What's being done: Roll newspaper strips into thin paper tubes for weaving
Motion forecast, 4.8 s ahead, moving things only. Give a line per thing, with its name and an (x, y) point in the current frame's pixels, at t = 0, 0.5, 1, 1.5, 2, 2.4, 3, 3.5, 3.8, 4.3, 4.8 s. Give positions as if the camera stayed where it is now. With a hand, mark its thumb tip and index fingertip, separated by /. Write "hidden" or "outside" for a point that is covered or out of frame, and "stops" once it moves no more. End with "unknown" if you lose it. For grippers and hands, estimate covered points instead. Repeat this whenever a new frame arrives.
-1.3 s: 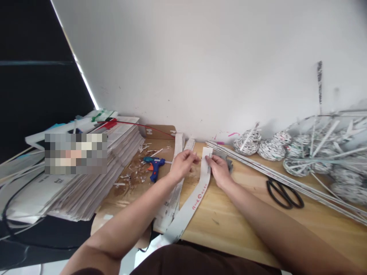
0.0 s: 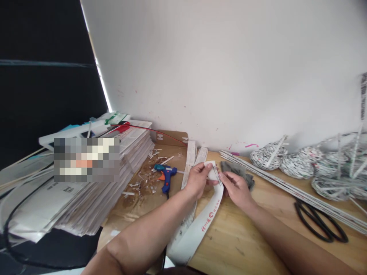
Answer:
newspaper strip with red lettering: (204, 218) (204, 217) (204, 226) stops
gray cloth: (243, 175) (227, 172) (231, 184) (236, 183) (229, 165) (233, 172) stops
left hand: (214, 163)/(215, 165) (220, 167)/(220, 167) (219, 168)/(223, 172) (222, 172)/(225, 175) (224, 173)/(226, 178) (226, 177)/(227, 181) (229, 180)/(230, 185) (228, 178)/(230, 184) (228, 178)/(228, 183) (230, 181)/(228, 185) (231, 182)/(228, 188)
right hand: (219, 175)/(218, 181) (229, 176)/(227, 166) (228, 167)/(233, 179) (244, 190)/(234, 182) (225, 170)/(228, 167) (240, 165)/(236, 165) (230, 177)/(226, 184) (228, 179)/(221, 178) (230, 185)/(221, 174) (232, 183)/(224, 184) (229, 183)/(225, 183)

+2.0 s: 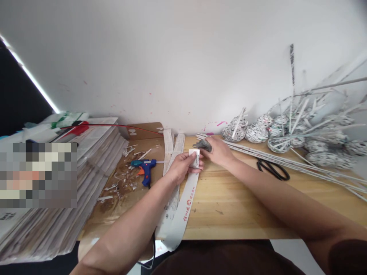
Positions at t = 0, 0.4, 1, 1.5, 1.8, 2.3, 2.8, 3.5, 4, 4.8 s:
left hand: (198, 153)/(202, 157) (200, 155)/(203, 159) (203, 157)/(205, 162) (202, 155)/(205, 160) (202, 155)/(203, 160) (204, 158)/(204, 162) (205, 159)/(204, 165) (205, 160)/(207, 162) (207, 162)/(207, 164) (204, 159)/(206, 164)
right hand: (200, 151)/(203, 147) (210, 141)/(208, 143) (203, 154)/(202, 161) (203, 157)/(197, 158) (205, 161)/(196, 154) (204, 158)/(199, 161) (203, 160)/(200, 161) (204, 156)/(203, 157) (202, 154)/(207, 160) (204, 156)/(201, 158)

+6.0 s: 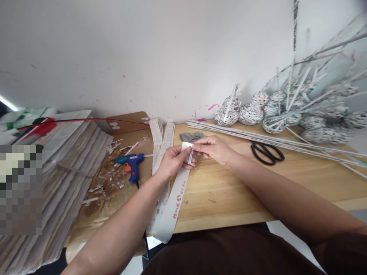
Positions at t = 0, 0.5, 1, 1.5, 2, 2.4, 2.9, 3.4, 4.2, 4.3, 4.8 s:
right hand: (192, 147)/(189, 149) (191, 147)/(189, 148) (193, 146)/(191, 147) (191, 146)/(193, 148) (196, 134)/(194, 146) (192, 145)/(190, 147) stops

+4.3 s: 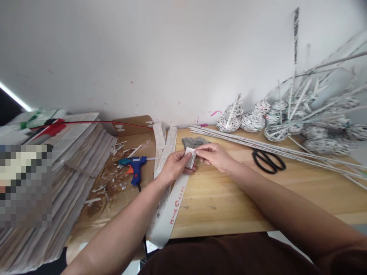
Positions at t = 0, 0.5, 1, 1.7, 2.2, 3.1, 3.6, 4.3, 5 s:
left hand: (194, 153)/(196, 158) (197, 155)/(196, 159) (196, 154)/(196, 159) (194, 155)/(185, 151) (195, 158)/(194, 149) (196, 160)/(195, 143) (193, 153)/(191, 154) (193, 151)/(193, 154) (195, 153)/(196, 157)
right hand: (193, 151)/(192, 154) (193, 152)/(194, 154) (197, 144)/(195, 153) (195, 149)/(196, 152) (195, 149)/(196, 151) (195, 148)/(201, 152) (200, 147)/(197, 144) (203, 141)/(199, 130) (194, 148)/(194, 154)

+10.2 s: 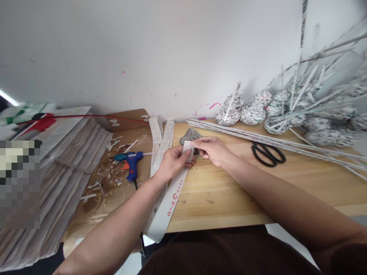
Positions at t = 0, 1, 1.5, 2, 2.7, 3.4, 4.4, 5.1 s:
newspaper strip with red lettering: (170, 196) (171, 196) (171, 196) (172, 195) (170, 198) (171, 198) (196, 211) (183, 202)
gray cloth: (191, 135) (191, 135) (191, 135) (191, 135) (191, 135) (191, 135) (198, 138) (193, 139)
left hand: (195, 150)/(195, 154) (193, 148)/(194, 153) (190, 146)/(191, 151) (193, 150)/(194, 152) (192, 149)/(191, 149) (194, 152)/(194, 157) (199, 148)/(202, 139) (179, 121)/(186, 129)
right hand: (191, 143)/(191, 145) (189, 144)/(189, 146) (188, 141)/(189, 144) (186, 141)/(192, 145) (185, 147)/(184, 146) (184, 148)/(192, 150) (199, 167)/(202, 166) (196, 148)/(201, 149)

